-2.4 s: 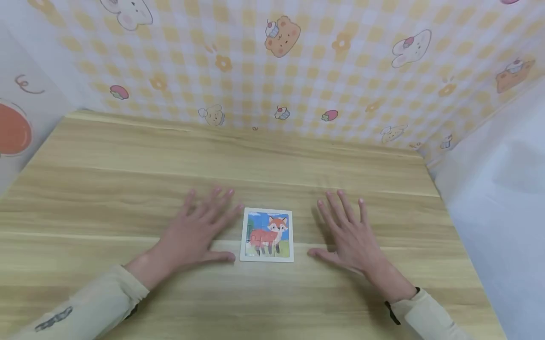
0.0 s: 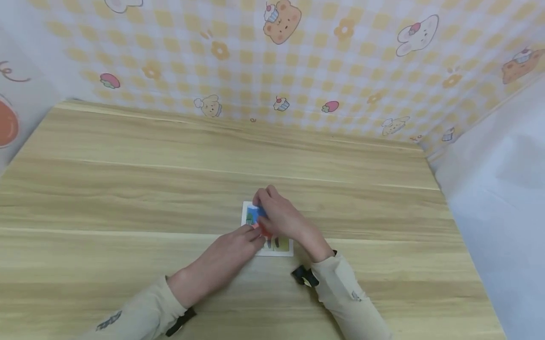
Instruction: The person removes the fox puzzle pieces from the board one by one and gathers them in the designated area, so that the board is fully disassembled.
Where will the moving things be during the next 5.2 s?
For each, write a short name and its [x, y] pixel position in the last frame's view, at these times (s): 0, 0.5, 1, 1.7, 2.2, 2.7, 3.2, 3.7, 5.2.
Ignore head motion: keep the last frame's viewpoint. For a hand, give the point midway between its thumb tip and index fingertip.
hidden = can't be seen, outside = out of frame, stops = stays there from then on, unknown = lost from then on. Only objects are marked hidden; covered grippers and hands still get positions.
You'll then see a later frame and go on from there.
blue sky and treetop puzzle piece: [253, 213] [254, 214] [254, 214] [263, 208] [304, 203] [299, 208] [298, 208] [298, 210] hidden
right hand: [253, 213] [252, 213] [255, 212] [265, 207] [303, 207] [299, 212] [298, 210] [298, 210] [255, 213]

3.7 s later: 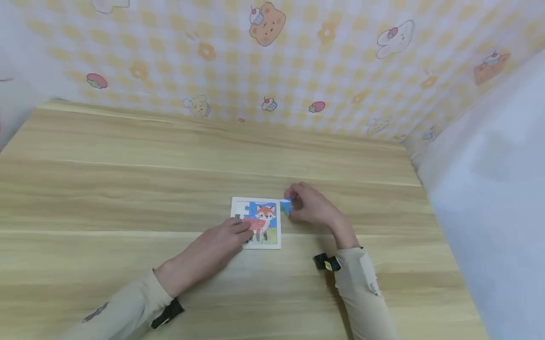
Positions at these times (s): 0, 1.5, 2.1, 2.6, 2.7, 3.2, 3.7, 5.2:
right hand: [286, 207] [244, 210] [246, 210] [247, 208] [250, 206] [253, 209] [256, 207] [260, 206]

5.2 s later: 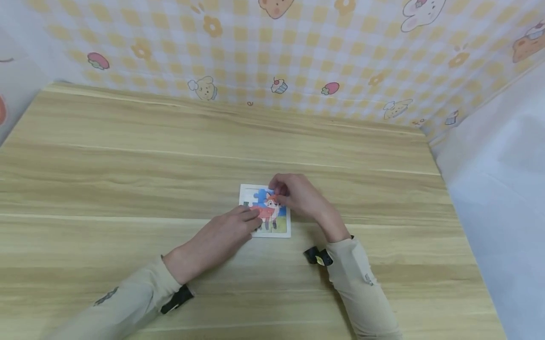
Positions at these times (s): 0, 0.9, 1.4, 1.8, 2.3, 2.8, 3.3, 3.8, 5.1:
sky and fox ear puzzle piece: [265, 196] [266, 196] [273, 189] [301, 182] [319, 192] [315, 194] [314, 194] [313, 195] [309, 192]
right hand: [269, 196] [268, 196] [279, 188] [306, 183] [323, 193] [319, 195] [318, 194] [318, 194] [298, 192]

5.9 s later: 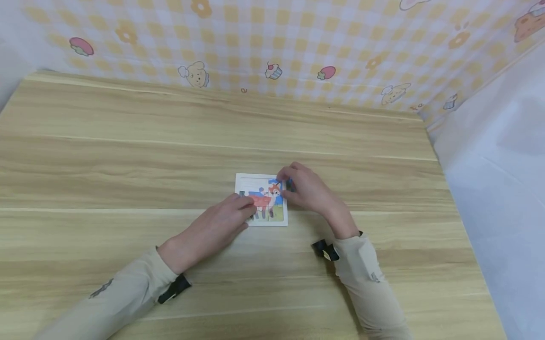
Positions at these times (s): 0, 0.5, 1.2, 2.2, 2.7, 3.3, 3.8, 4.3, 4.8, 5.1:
fox face puzzle piece: [275, 187] [275, 188] [275, 188] [277, 186] [312, 174] [330, 180] stops
right hand: [276, 188] [277, 187] [276, 188] [279, 185] [315, 175] [333, 181] [330, 184] [330, 184] [330, 183] [331, 174]

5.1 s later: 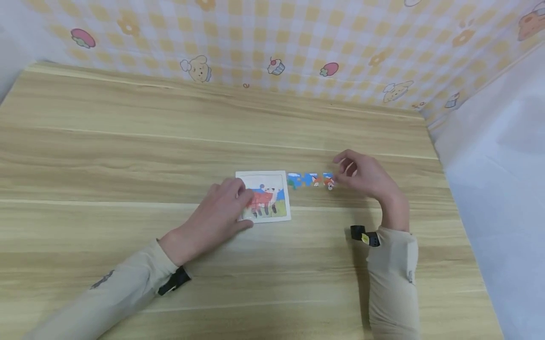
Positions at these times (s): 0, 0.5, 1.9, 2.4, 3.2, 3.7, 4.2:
left hand: [250, 214] [241, 193] unknown
right hand: [332, 171] [299, 176] [252, 198] stops

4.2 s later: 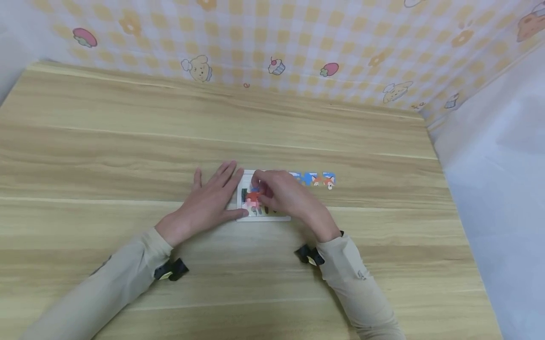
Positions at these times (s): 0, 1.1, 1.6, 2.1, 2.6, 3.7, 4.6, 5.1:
fox rump and tree puzzle piece: [250, 195] [248, 190] [264, 184] [296, 186] [300, 197] [296, 197] hidden hidden
right hand: [252, 194] [249, 190] [270, 179] [302, 184] [305, 195] [303, 194] [277, 195] [276, 194]

